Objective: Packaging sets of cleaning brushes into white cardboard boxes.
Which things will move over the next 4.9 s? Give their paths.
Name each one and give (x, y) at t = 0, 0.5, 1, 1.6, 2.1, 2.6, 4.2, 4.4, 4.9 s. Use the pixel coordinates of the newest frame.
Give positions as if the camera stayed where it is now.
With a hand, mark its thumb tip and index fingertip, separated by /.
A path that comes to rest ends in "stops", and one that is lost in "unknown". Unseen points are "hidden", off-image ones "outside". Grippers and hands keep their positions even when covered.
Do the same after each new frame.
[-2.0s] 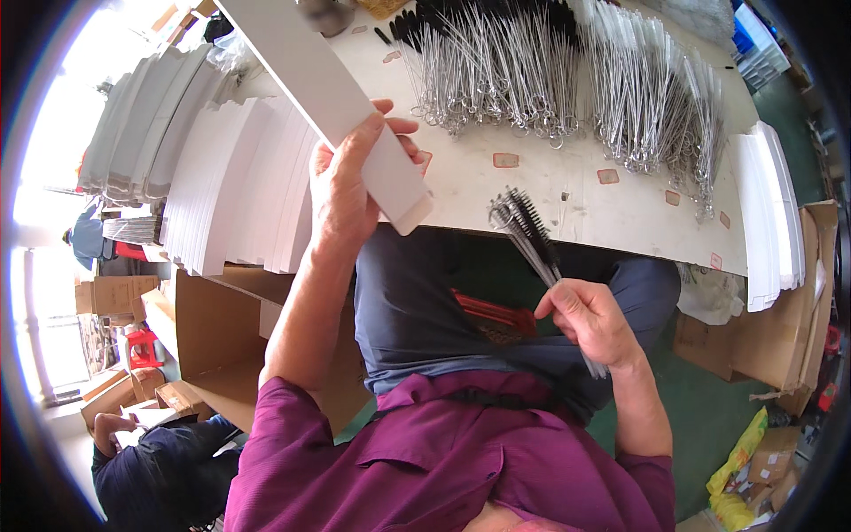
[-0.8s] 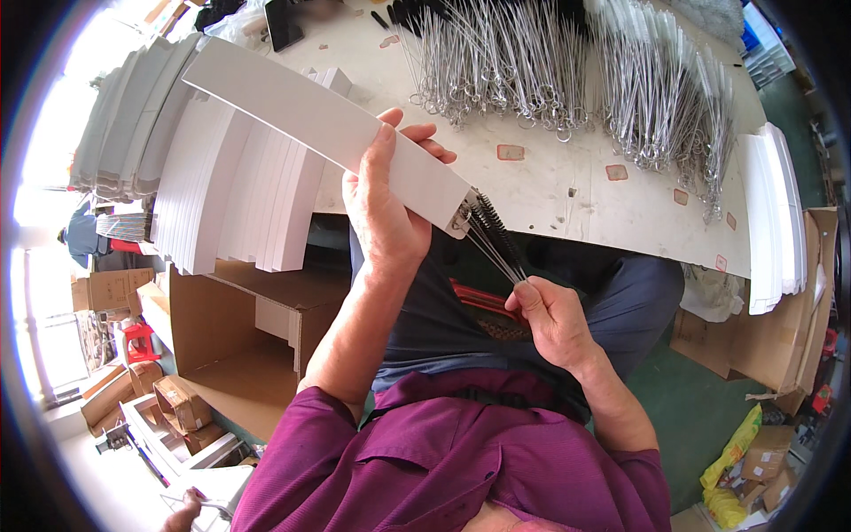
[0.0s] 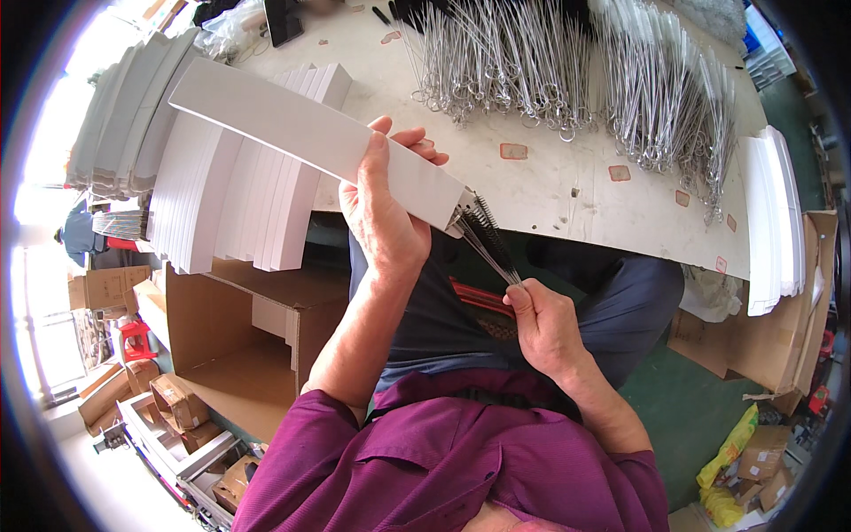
long white cardboard box: (316, 137) (332, 126) (387, 145) (430, 198) (425, 288) (431, 291) (465, 302) (469, 296) (471, 290)
bunch of wire cleaning brushes: (511, 274) (504, 279) (509, 255) (568, 270) (545, 293) (554, 281) (511, 291) hidden hidden
left hand: (374, 134)/(389, 120) (379, 143)/(408, 125) (433, 166)/(463, 160) (485, 324)/(496, 285) (476, 309)/(499, 268) (468, 300)/(479, 260) (496, 316)/(492, 260) (500, 309)/(498, 251) (498, 306)/(503, 253)
right hand: (510, 289)/(517, 302) (515, 288)/(511, 327) (498, 260)/(488, 253) (524, 292)/(531, 264) (517, 325)/(529, 288) (615, 231)/(617, 246) (524, 291)/(513, 273) (526, 291)/(519, 281) (522, 291)/(520, 264)

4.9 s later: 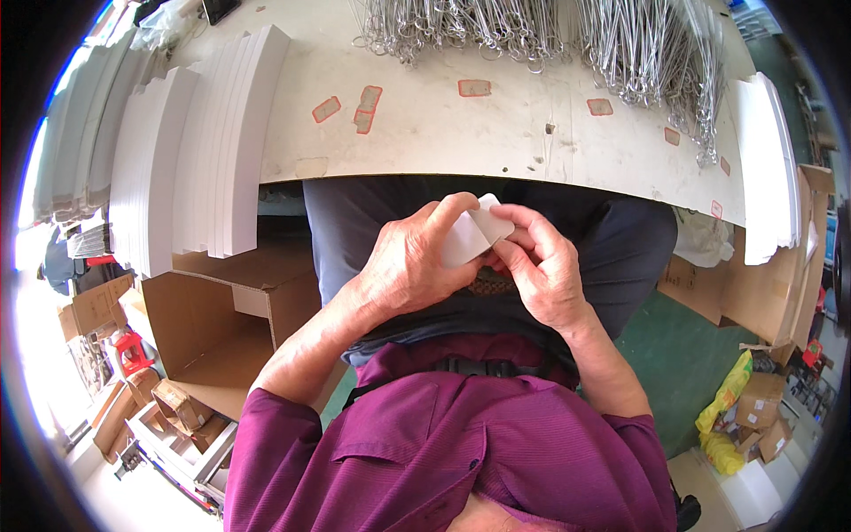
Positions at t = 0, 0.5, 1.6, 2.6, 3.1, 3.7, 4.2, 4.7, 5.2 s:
long white cardboard box: (441, 247) (441, 253) (442, 254) (439, 260) (442, 254) (431, 261) (437, 253) (169, 167) (171, 155)
left hand: (474, 262)/(473, 203) (475, 262)/(474, 210) (480, 261)/(464, 213) (477, 266)/(464, 217) (475, 263)/(464, 214) (467, 260)/(460, 215) (463, 267)/(445, 215) (202, 166)/(185, 151) (180, 136)/(166, 128)
right hand: (499, 243)/(494, 213) (490, 240)/(490, 226) (489, 219)/(489, 231) (487, 232)/(485, 238) (464, 256)/(481, 203) (462, 256)/(471, 206) (500, 212)/(496, 174) (514, 153)/(505, 144) (510, 156)/(499, 153)

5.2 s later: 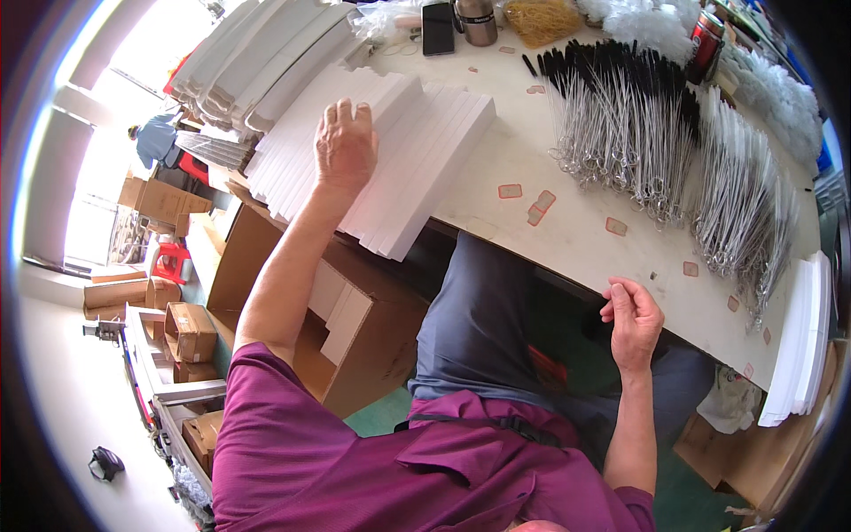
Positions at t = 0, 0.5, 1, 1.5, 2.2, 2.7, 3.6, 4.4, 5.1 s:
folding white cardboard box: hidden (790, 341) (790, 341) (789, 336) (724, 259) (574, 282) (508, 291) (542, 273) (558, 268)
left hand: (370, 130)/(362, 116) (460, 182)/(462, 150) (532, 217)/(534, 198) (530, 215)/(533, 197) (561, 261)/(573, 237) (600, 349)/(645, 306) (578, 317)/(590, 290) (598, 316)/(622, 285) (598, 311)/(625, 278)
right hand: (619, 285)/(611, 280) (675, 316)/(672, 314) (758, 405)/(783, 398) (758, 398)/(782, 393) (702, 368)/(741, 338) (622, 371)/(653, 321) (599, 337)/(625, 314) (641, 329)/(634, 322) (656, 328)/(659, 313)

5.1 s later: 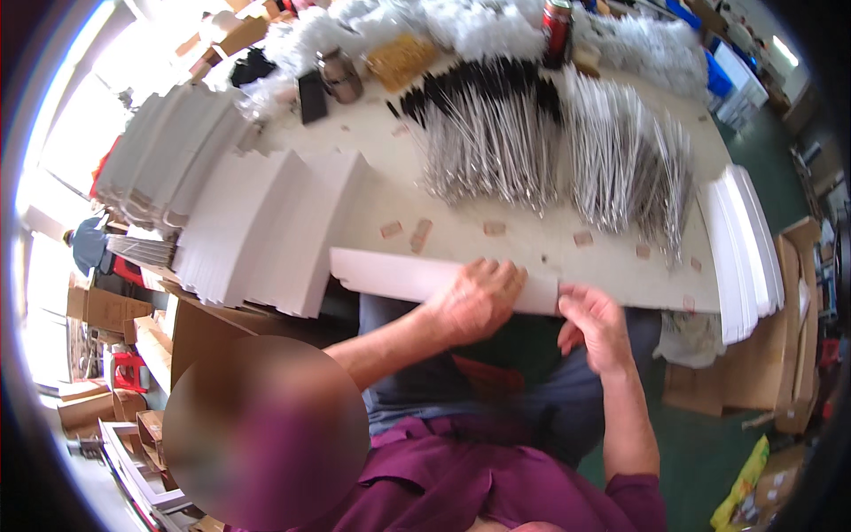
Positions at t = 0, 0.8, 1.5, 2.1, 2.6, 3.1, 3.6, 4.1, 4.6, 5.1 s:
folding white cardboard box: (448, 282) (472, 277) (495, 261) (507, 260) (519, 275) (509, 277) (500, 308) (471, 313) (471, 335) (478, 340)
left hand: (505, 308)/(518, 270) (504, 306)/(509, 259) (501, 290)/(501, 245) (500, 280)/(498, 241) (505, 306)/(500, 255) (464, 299)/(460, 244) (464, 326)/(467, 287) (483, 334)/(479, 291) (492, 345)/(485, 308) (502, 345)/(507, 298)
right hand: (563, 303)/(564, 289) (539, 308)/(547, 260) (549, 292)/(554, 252) (563, 284)/(563, 250) (544, 313)/(555, 264) (568, 305)/(584, 257) (577, 315)/(573, 288) (544, 319)/(560, 288) (527, 317)/(532, 304) (514, 330)/(515, 333)

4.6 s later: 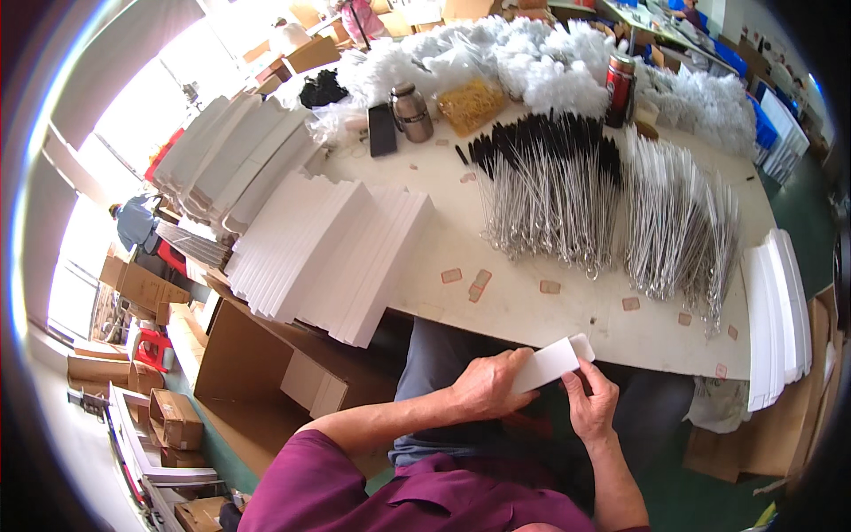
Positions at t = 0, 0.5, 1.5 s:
folding white cardboard box: (512, 383) (517, 388) (476, 422)
left hand: (530, 394)/(528, 358) (539, 395)/(550, 351) (535, 396)/(540, 364)
right hand: (568, 372)/(574, 359) (553, 382)/(553, 385) (544, 386)/(550, 373)

